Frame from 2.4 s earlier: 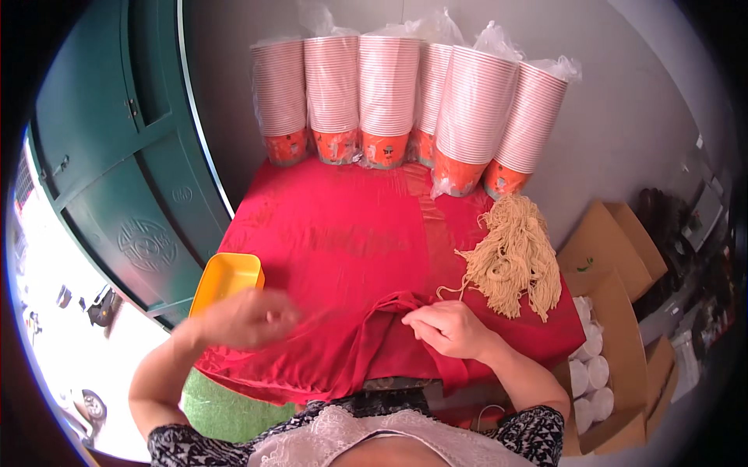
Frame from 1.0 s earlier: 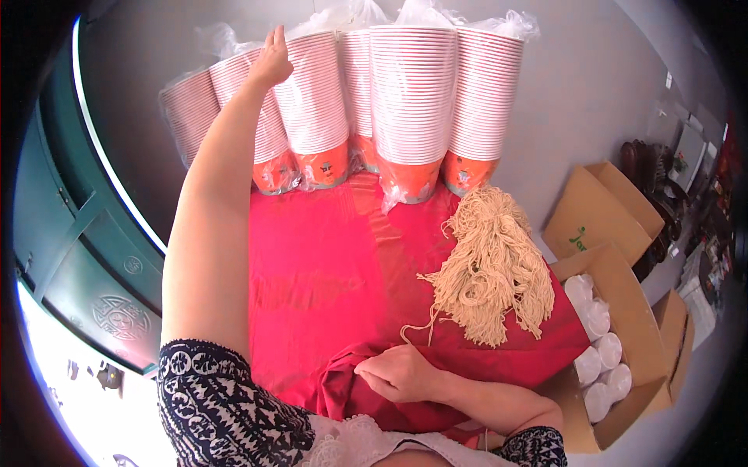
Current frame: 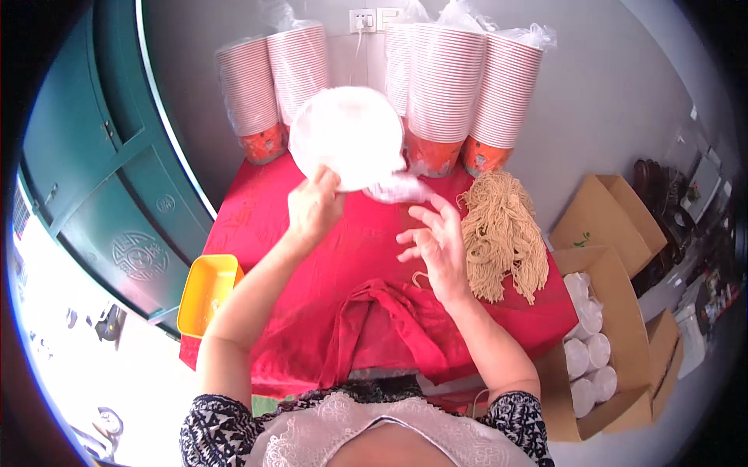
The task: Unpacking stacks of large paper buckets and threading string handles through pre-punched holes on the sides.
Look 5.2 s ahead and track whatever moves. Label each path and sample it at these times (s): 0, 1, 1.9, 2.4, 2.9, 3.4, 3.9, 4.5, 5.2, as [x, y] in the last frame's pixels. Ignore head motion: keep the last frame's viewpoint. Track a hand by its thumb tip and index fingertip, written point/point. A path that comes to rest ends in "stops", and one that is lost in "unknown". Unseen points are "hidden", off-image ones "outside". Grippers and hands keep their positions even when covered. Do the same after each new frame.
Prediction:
stack of paper buckets: [348, 140] [342, 202] [343, 212] [347, 214] [354, 214] [350, 218] [352, 220] [360, 215] [370, 222]
clear plastic sleeve: [353, 146] [343, 216] [343, 236] [347, 240] [355, 241] [351, 245] [353, 249] [361, 246] [371, 249]
red tablecloth: [368, 266] [368, 266] [368, 266] [368, 266] [368, 266] [368, 266] [368, 266] [368, 266] [355, 282]
left hand: [342, 188]/[333, 186] [342, 258]/[348, 265] [350, 311]/[351, 307] [349, 309]/[349, 306] [380, 320]/[377, 321] [369, 294]/[365, 300] [370, 323]/[369, 323] [338, 288]/[336, 293] [334, 352]/[325, 340]
right hand: [422, 232]/[432, 196] [370, 272]/[372, 268] [368, 323]/[378, 325] [393, 343]/[408, 346] [360, 371]/[376, 371] [367, 368]/[389, 372] [359, 377]/[373, 378] [403, 381]/[419, 383] [423, 328]/[422, 329]

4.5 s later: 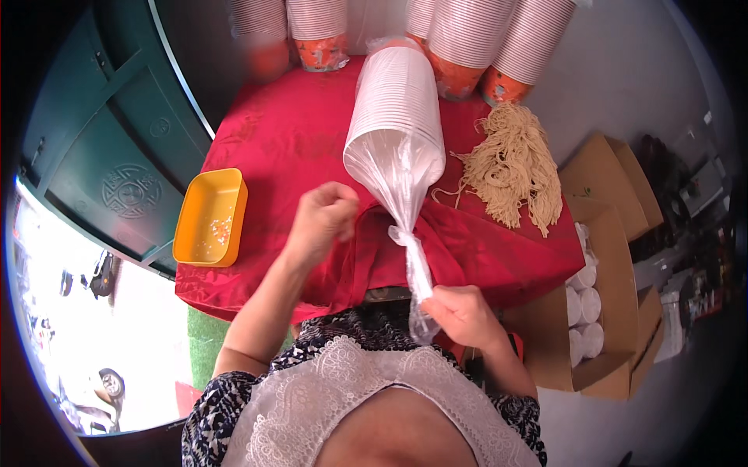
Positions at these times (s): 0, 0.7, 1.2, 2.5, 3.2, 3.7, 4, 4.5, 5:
stack of paper buckets: [395, 114] [398, 123] [406, 128] [402, 115] [400, 114] [395, 115] [384, 114] stops
clear plastic sleeve: [395, 146] [398, 151] [407, 156] [406, 143] [403, 144] [396, 144] [383, 143] stops
red tablecloth: [365, 196] [362, 218] [370, 242] [357, 197] stops
left hand: [357, 198]/[355, 204] [346, 273]/[336, 260] [313, 346]/[316, 344] [390, 210]/[389, 212] [384, 222]/[375, 226] [390, 212]/[382, 215] [372, 228]/[375, 223] [350, 302]/[335, 302] [357, 297]/[342, 299]
right hand: [424, 303]/[439, 306] [440, 248]/[438, 250] [478, 272]/[470, 287] [392, 294]/[402, 292] [393, 191]/[393, 211] [391, 184]/[381, 190] [378, 181]/[370, 192] [382, 180]/[376, 184] [380, 185]/[373, 191]

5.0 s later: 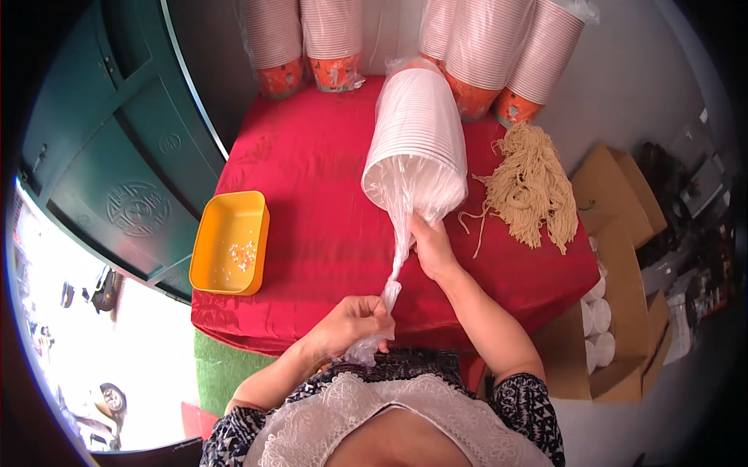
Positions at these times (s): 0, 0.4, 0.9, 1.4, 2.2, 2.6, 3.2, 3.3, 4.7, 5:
stack of paper buckets: [416, 140] [417, 136] [415, 136] [417, 134] [418, 135] [420, 135] [429, 144] [436, 144] [415, 193] [400, 193]
clear plastic sleeve: [415, 167] [415, 164] [413, 164] [413, 166] [414, 178] [415, 183] [433, 192] [440, 193] [381, 171] [366, 173]
left hand: [390, 322]/[374, 326] [387, 324]/[374, 328] [388, 336]/[383, 342] [397, 226]/[405, 238] [358, 204]/[382, 201] [391, 257]/[396, 247] [400, 305]/[416, 302] [403, 322]/[419, 318] [223, 55]/[249, 68] [265, 107]/[286, 122]
right hand: [408, 209]/[400, 215] [406, 214]/[397, 209] [408, 213]/[399, 224] [399, 253]/[390, 258] [466, 227]/[449, 232] [449, 259]/[442, 254] [481, 232]/[501, 198] [471, 217]/[495, 176] [574, 249]/[569, 220] [559, 242]/[552, 218]

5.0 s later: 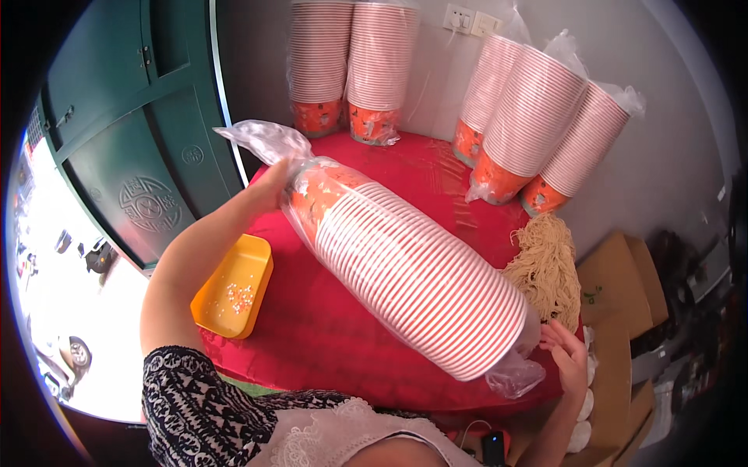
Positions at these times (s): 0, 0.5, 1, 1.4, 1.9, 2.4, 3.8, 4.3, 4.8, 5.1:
stack of paper buckets: [409, 266] [451, 312] [443, 319] [432, 298] [422, 295] [428, 237] [392, 175] stops
clear plastic sleeve: [380, 239] [348, 218] [340, 216] [339, 153] [335, 71] [316, 87] [297, 294] [329, 311] [472, 397] [497, 416]
single orange paper bucket: hidden hidden hidden hidden hidden [415, 307] [376, 215] stops
left hand: [293, 148]/[311, 167] [253, 81]/[263, 91] [340, 200]/[341, 212] [307, 71]/[307, 77] outside outside [288, 413]/[289, 355] [350, 425]/[342, 408] [415, 453]/[451, 413] [414, 441]/[442, 420]
right hand: [553, 348]/[553, 320] [575, 323]/[566, 314] [558, 351]/[553, 336] [508, 380]/[522, 332] [469, 371]/[488, 340] [462, 293]/[475, 265] [406, 389]/[418, 345] [432, 378]/[392, 368] [592, 373]/[591, 361] [653, 408]/[654, 400]

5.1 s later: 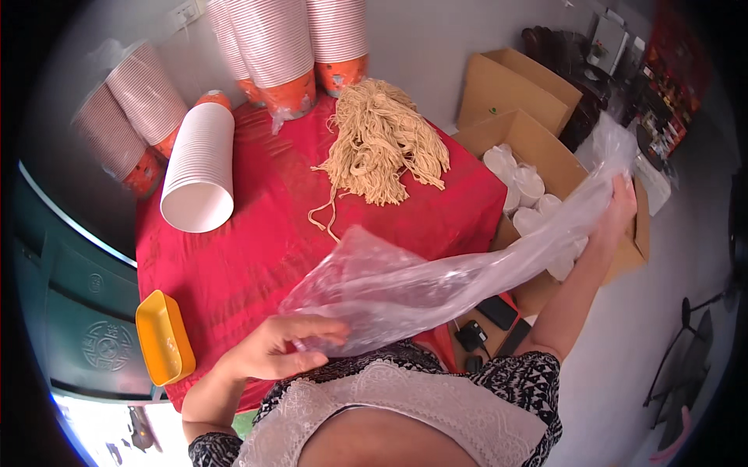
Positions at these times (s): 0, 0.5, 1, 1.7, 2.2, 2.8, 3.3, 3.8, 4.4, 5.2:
clear plastic sleeve: [462, 280] [526, 237] [504, 272] [502, 259] stops
single orange paper bucket: [196, 207] [196, 207] [196, 207] [212, 199] [230, 182] [230, 183] [235, 207] [238, 218] [241, 223] [217, 258]
left hand: [324, 361]/[341, 326] [225, 309]/[225, 295] [212, 279]/[212, 275] [197, 210]/[200, 209] [207, 190]/[204, 190] [207, 206]/[206, 209] [241, 250]/[234, 256] [273, 264]/[265, 269] [267, 275]/[260, 280] [176, 268]/[180, 279]
right hand: [617, 174]/[612, 166] [589, 198]/[585, 200] [523, 224]/[523, 225] [368, 162]/[360, 156] [265, 165]/[271, 154] [269, 164]/[270, 158] [273, 221]/[279, 225] [249, 188]/[242, 195] [246, 181]/[240, 183] [279, 127]/[265, 142]

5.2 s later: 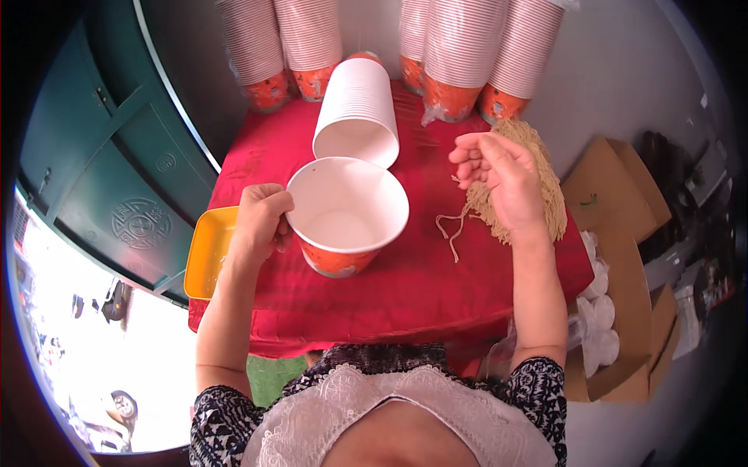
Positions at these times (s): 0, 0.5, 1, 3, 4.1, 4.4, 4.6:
single orange paper bucket: [346, 215] [334, 205] stops
short beige string: hidden hidden hidden hidden [388, 279] [377, 282] [364, 275]
left hand: [289, 200]/[290, 213] [321, 163]/[321, 138] [328, 168]/[324, 166] [388, 309]/[387, 307] [388, 287]/[393, 288] [360, 288]/[370, 299] [347, 280]/[358, 276]
right hand: [486, 138]/[460, 141] [401, 178]/[405, 194] [382, 183]/[389, 195] [442, 217]/[446, 213] [404, 271]/[414, 270] [395, 278]/[396, 277] [385, 275]/[385, 277]

